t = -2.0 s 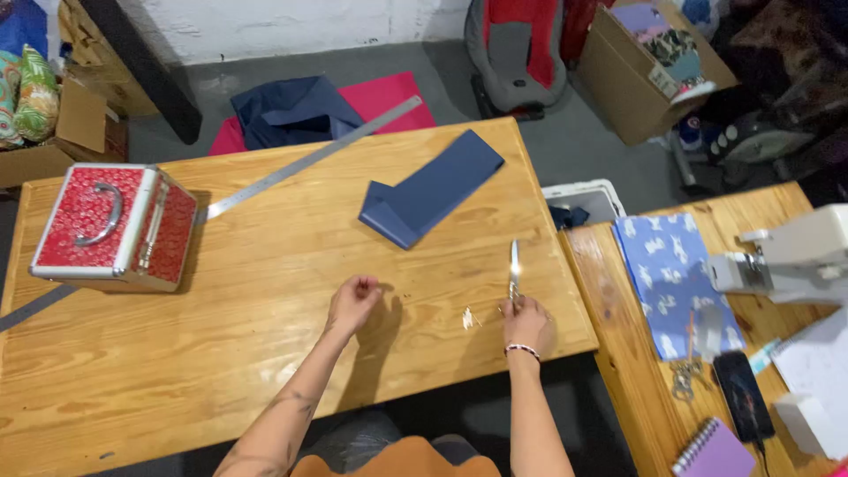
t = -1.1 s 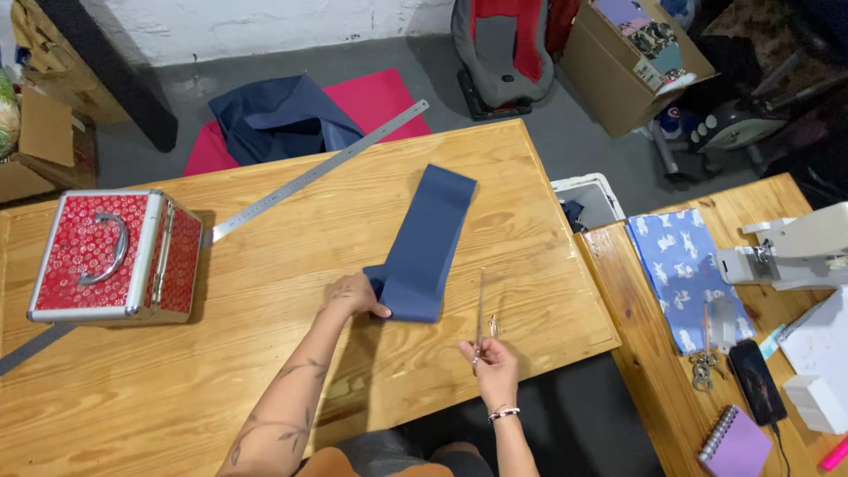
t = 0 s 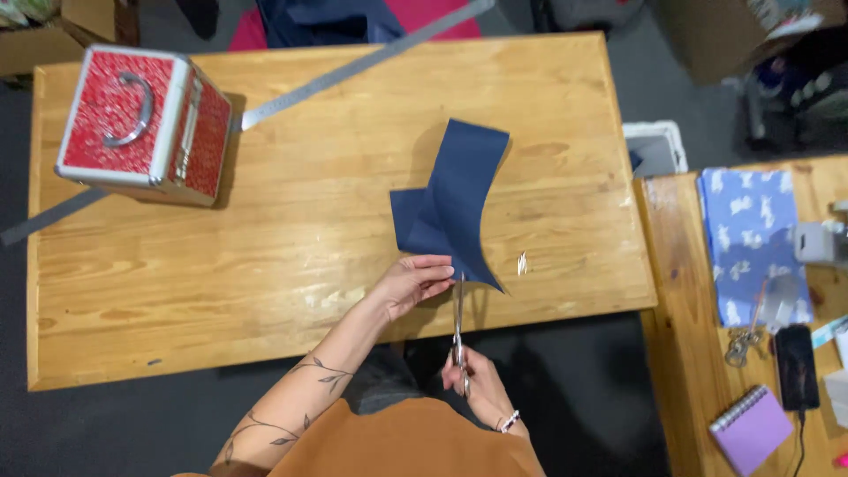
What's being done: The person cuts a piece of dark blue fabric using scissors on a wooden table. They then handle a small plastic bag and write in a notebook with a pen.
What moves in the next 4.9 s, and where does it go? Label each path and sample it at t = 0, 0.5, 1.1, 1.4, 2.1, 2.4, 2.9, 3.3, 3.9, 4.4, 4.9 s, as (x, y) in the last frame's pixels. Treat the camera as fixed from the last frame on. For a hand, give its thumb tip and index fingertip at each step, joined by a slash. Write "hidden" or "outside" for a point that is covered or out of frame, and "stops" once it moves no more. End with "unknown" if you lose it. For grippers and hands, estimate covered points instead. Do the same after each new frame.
long strip of dark blue fabric: (460, 192) (468, 210) (469, 226) (470, 229) (470, 232) (470, 232) (468, 235) (466, 237) (469, 230) (499, 236) (537, 261)
silver metal scissors: (458, 334) (451, 351) (445, 365) (446, 366) (445, 367) (444, 367) (441, 363) (440, 362) (446, 364) (479, 375) (493, 366)
left hand: (450, 273)/(450, 262) (445, 314)/(442, 307) (442, 324)/(436, 322) (443, 326)/(436, 324) (443, 327)/(436, 325) (442, 327)/(435, 326) (439, 337)/(432, 333) (437, 339)/(431, 334) (457, 309)/(455, 244) (479, 296)/(508, 270) (486, 280)/(525, 245)
right hand: (453, 381)/(449, 378) (446, 384)/(438, 400) (425, 393)/(435, 408) (428, 395)/(436, 409) (427, 390)/(440, 412) (424, 387)/(437, 411) (422, 384)/(434, 403) (423, 382)/(432, 403) (428, 386)/(442, 406) (465, 412)/(471, 418) (481, 421)/(485, 408)

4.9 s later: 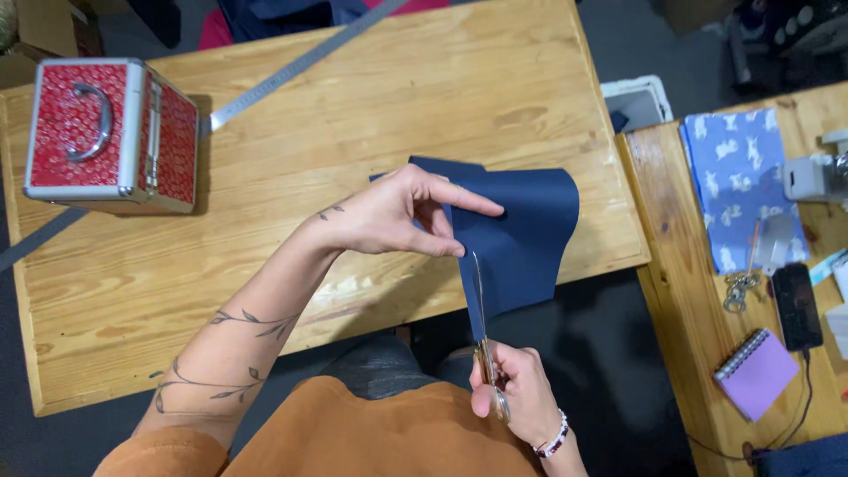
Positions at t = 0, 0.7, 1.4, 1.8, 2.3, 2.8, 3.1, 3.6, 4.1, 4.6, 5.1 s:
long strip of dark blue fabric: (514, 231) (511, 231) (507, 255) (496, 232) (525, 233) (542, 267) (546, 263) (533, 245) (550, 235) (638, 301) (664, 326)
silver metal scissors: (485, 344) (474, 324) (467, 334) (465, 339) (482, 356) (489, 356) (492, 351) (488, 339) (499, 346) (537, 385) (579, 402)
left hand: (463, 257)/(499, 215) (443, 258)/(490, 202) (441, 273)/(486, 219) (450, 250)/(493, 185) (475, 272)/(527, 209) (478, 296)/(537, 237) (484, 296)/(541, 237) (482, 284)/(536, 227) (499, 290)/(558, 219) (571, 341)/(632, 279) (603, 368)/(663, 306)
right hand: (475, 402)/(482, 388) (444, 382)/(470, 367) (430, 378)/(466, 389) (428, 392)/(468, 397) (454, 412)/(476, 398) (478, 431)/(480, 391) (472, 426)/(483, 393) (455, 402)/(487, 390) (467, 405)/(497, 400) (523, 423)/(527, 429) outside/(555, 440)

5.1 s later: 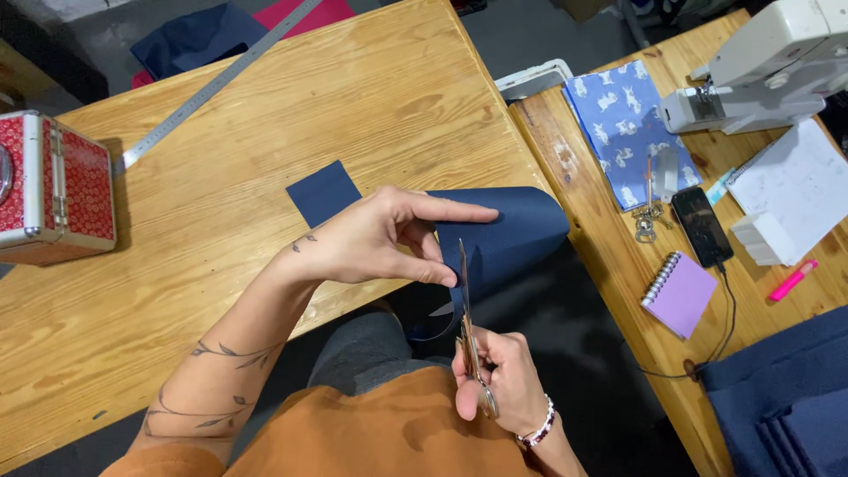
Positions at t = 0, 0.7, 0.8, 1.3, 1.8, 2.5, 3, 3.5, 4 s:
long strip of dark blue fabric: (496, 236) (488, 212) (486, 213) (465, 197) (467, 217) (475, 229) (471, 220) (473, 218) (458, 211)
silver metal scissors: (470, 334) (465, 316) (464, 316) (465, 327) (460, 340) (458, 334) (455, 326) (457, 325) (453, 335)
left hand: (453, 284)/(494, 220) (450, 269)/(488, 207) (449, 270)/(487, 207) (430, 234)/(462, 192) (433, 308)/(477, 183) (438, 331)/(464, 159) (439, 328)/(461, 159) (444, 329)/(472, 172) (415, 288)/(430, 146)
right hand: (467, 406)/(465, 379) (448, 378)/(476, 367) (443, 376)/(477, 367) (443, 391)/(483, 377) (455, 402)/(462, 380) (450, 408)/(457, 382) (437, 396)/(464, 378) (440, 390)/(471, 378) (437, 403)/(473, 385)

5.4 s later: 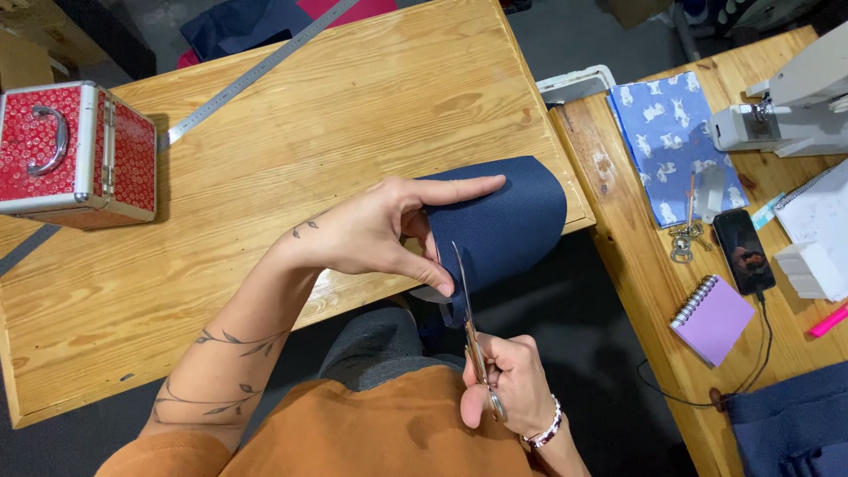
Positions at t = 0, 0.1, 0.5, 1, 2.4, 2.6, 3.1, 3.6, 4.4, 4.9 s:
long strip of dark blue fabric: (493, 223) (494, 220) (492, 215) (495, 223) (499, 209) (481, 202) (480, 203) (508, 236) (512, 224) (509, 219)
left hand: (449, 299)/(503, 183) (450, 299)/(504, 183) (455, 300)/(505, 185) (454, 315)/(511, 202) (455, 310)/(499, 178) (451, 270)/(487, 180) (441, 274)/(476, 177) (466, 308)/(520, 212) (468, 301)/(519, 202) (468, 300)/(518, 200)
right hand: (468, 413)/(479, 385) (463, 410)/(481, 385) (454, 404)/(488, 383) (462, 409)/(476, 386) (456, 406)/(487, 387) (455, 413)/(486, 392) (452, 424)/(480, 394) (478, 421)/(468, 388) (474, 411)/(480, 384) (461, 401)/(487, 381)

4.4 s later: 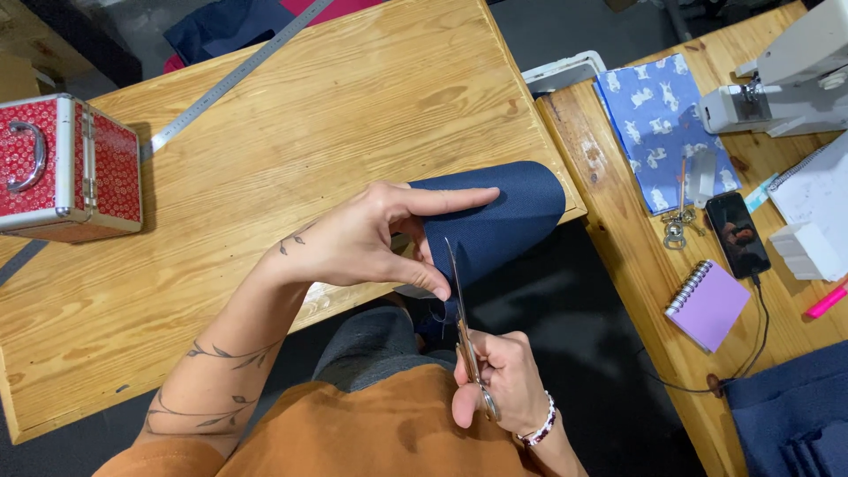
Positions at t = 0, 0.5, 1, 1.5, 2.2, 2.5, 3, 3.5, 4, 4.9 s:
long strip of dark blue fabric: (488, 221) (485, 216) (478, 218) (437, 203) (424, 207) (384, 191) (283, 189) (214, 224) (219, 279) (196, 303)
silver metal scissors: (464, 334) (464, 328) (459, 328) (454, 339) (444, 346) (416, 333) (321, 343) (281, 379) (256, 400) (254, 401)
left hand: (446, 302)/(495, 199) (446, 301)/(493, 197) (442, 304)/(488, 203) (413, 277)/(446, 179) (357, 215)/(405, 170) (337, 209)/(353, 128) (248, 226)/(280, 211) (182, 301)/(230, 250) (165, 340)/(233, 278) (153, 352)/(216, 286)
right hand: (460, 411)/(469, 382) (448, 401)/(476, 379) (439, 398)/(474, 384) (435, 418)/(476, 392) (443, 427)/(448, 388) (402, 422)/(409, 376) (283, 433)/(319, 392) outside/(297, 419) outside/(268, 432) outside/(260, 430)

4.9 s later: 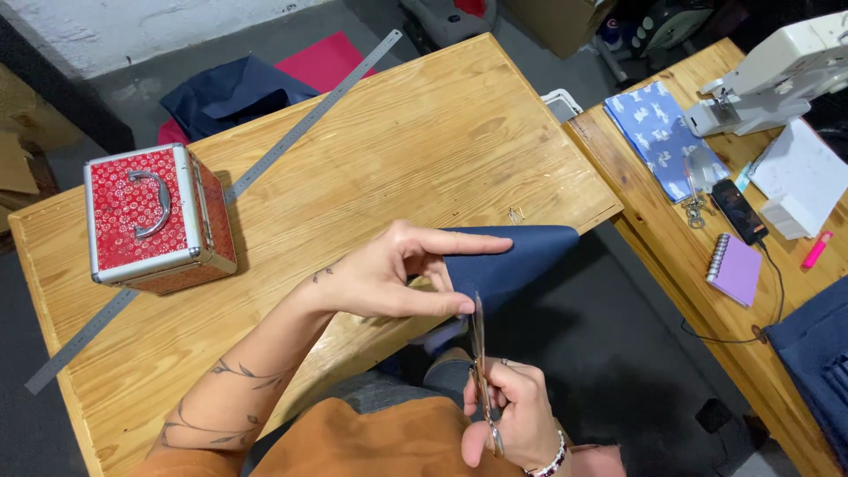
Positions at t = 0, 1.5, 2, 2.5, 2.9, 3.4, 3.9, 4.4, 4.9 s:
long strip of dark blue fabric: (501, 264) (506, 256) (505, 252) (505, 256) (473, 257) (496, 279) (467, 278) (449, 260) (454, 257)
silver metal scissors: (481, 374) (479, 361) (478, 358) (481, 364) (478, 395) (472, 405) (448, 384) (444, 373) (449, 370)
left hand: (469, 310)/(509, 250) (466, 338)/(514, 217) (465, 335)/(513, 216) (470, 342)/(512, 225) (450, 295)/(478, 211) (456, 340)/(517, 250) (422, 331)/(484, 246) (410, 320)/(466, 232) (420, 319)/(470, 233)
right hand: (473, 457)/(475, 407) (466, 438)/(478, 408) (462, 432)/(483, 405) (461, 437)/(490, 412) outside/(488, 447) (461, 476)/(465, 445) (434, 461)/(445, 427) (429, 444)/(446, 422) (427, 442)/(459, 419)

